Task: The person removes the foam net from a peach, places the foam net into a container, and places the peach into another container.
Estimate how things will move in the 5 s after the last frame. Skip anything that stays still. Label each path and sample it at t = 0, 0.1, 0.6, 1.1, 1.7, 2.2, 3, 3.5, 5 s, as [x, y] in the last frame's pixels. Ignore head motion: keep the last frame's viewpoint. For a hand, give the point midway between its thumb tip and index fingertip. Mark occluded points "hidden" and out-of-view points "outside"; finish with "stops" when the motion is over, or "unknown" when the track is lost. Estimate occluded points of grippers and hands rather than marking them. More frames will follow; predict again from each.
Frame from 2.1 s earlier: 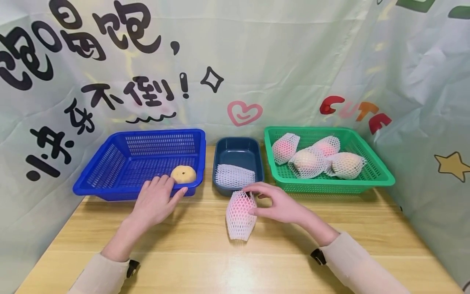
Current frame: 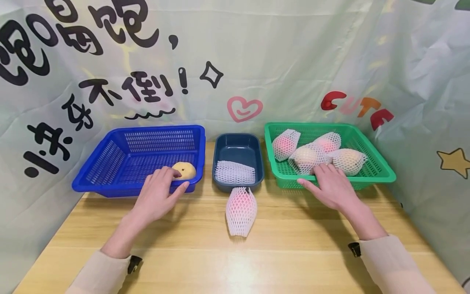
pink and cream peach: [242, 206] [242, 206] [242, 206] [242, 206] [241, 206] [241, 208] [242, 199] [238, 178] [240, 168]
white foam net: [241, 212] [241, 212] [241, 212] [241, 212] [242, 213] [242, 215] [243, 206] [242, 184] [243, 170]
left hand: [186, 180] [189, 178] [215, 177] [245, 195] [253, 208] [252, 212] [252, 203] [249, 180] [249, 171]
right hand: [311, 180] [312, 180] [311, 180] [311, 180] [311, 180] [311, 180] [311, 180] [308, 176] [253, 157]

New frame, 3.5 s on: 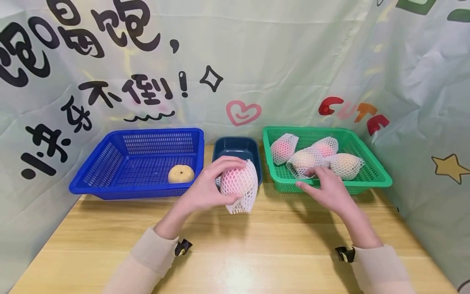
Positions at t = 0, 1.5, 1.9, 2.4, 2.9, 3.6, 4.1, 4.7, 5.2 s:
pink and cream peach: [237, 180] [239, 171] [244, 169] [247, 176] [247, 174] [245, 173] [242, 175] [239, 174] [231, 168]
white foam net: [241, 187] [242, 172] [247, 172] [249, 179] [246, 177] [247, 176] [244, 178] [245, 177] [251, 172]
left hand: [247, 183] [248, 174] [249, 173] [232, 163] [233, 167] [241, 175] [243, 179] [239, 176] [234, 169]
right hand: [306, 179] [252, 160] [255, 159] [253, 166] [255, 165] [251, 166] [249, 169] [251, 167] [260, 164]

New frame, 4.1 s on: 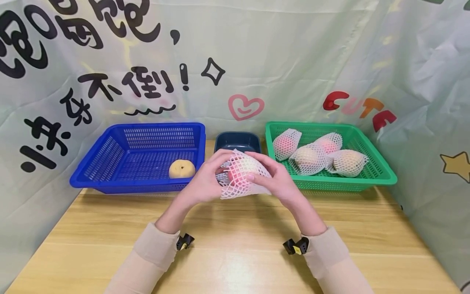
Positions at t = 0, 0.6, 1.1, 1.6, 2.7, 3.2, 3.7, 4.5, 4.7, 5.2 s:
pink and cream peach: [244, 171] [240, 171] [233, 163] [201, 150] [155, 157] [157, 164] [156, 170] stops
white foam net: [245, 175] [247, 174] [253, 168] [250, 148] [230, 155] [230, 152] [229, 156] [229, 153] [229, 152] [235, 154]
left hand: [244, 175] [241, 172] [236, 165] [206, 153] [159, 158] [161, 167] [161, 170] [162, 168] [162, 167] [160, 155]
right hand: [251, 165] [253, 163] [262, 161] [264, 141] [239, 155] [241, 155] [235, 163] [235, 155] [235, 151] [248, 140]

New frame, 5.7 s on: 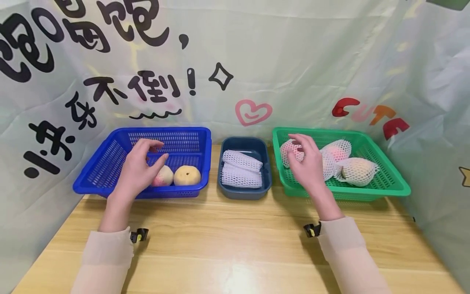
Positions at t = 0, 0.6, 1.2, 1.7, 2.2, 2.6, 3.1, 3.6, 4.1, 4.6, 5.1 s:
pale peach in white foam net: [325, 166] [325, 166] [314, 167] [314, 168] [313, 165] [317, 162] [318, 157] [304, 166] [279, 191] [260, 215] [256, 224]
left hand: [167, 151] [180, 178] [181, 190] stops
right hand: [294, 142] [316, 149] [312, 160] [310, 162] [312, 159] [318, 155] [320, 149] [307, 158] [279, 187] [259, 212] [254, 221]

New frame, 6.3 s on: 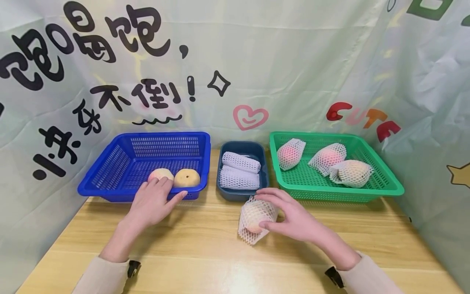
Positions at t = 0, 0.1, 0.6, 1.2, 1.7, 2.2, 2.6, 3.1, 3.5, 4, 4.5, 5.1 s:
left hand: [182, 193] [182, 193] [182, 192] [182, 192] [182, 192] [186, 183] [203, 180] [233, 189] [254, 206] [268, 209] [273, 219] [274, 218]
right hand: [262, 211] [265, 208] [298, 185] [314, 190] stops

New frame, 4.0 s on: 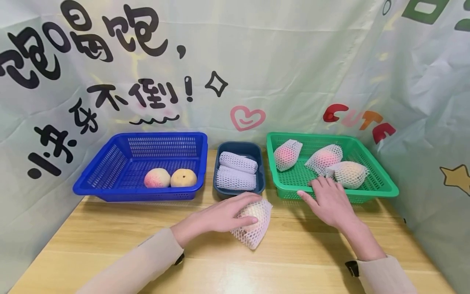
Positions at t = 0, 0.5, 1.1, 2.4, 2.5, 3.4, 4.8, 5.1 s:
pale peach in white foam net: [252, 221] [256, 223] [256, 222] [240, 181] [240, 181] [242, 180] [263, 155] [261, 156]
left hand: [264, 210] [269, 219] [270, 218] [252, 181] [252, 181] [255, 181] [239, 166] [242, 166]
right hand: [310, 190] [310, 190] [309, 191] [303, 172] [296, 169] [251, 172] [279, 154] [276, 156]

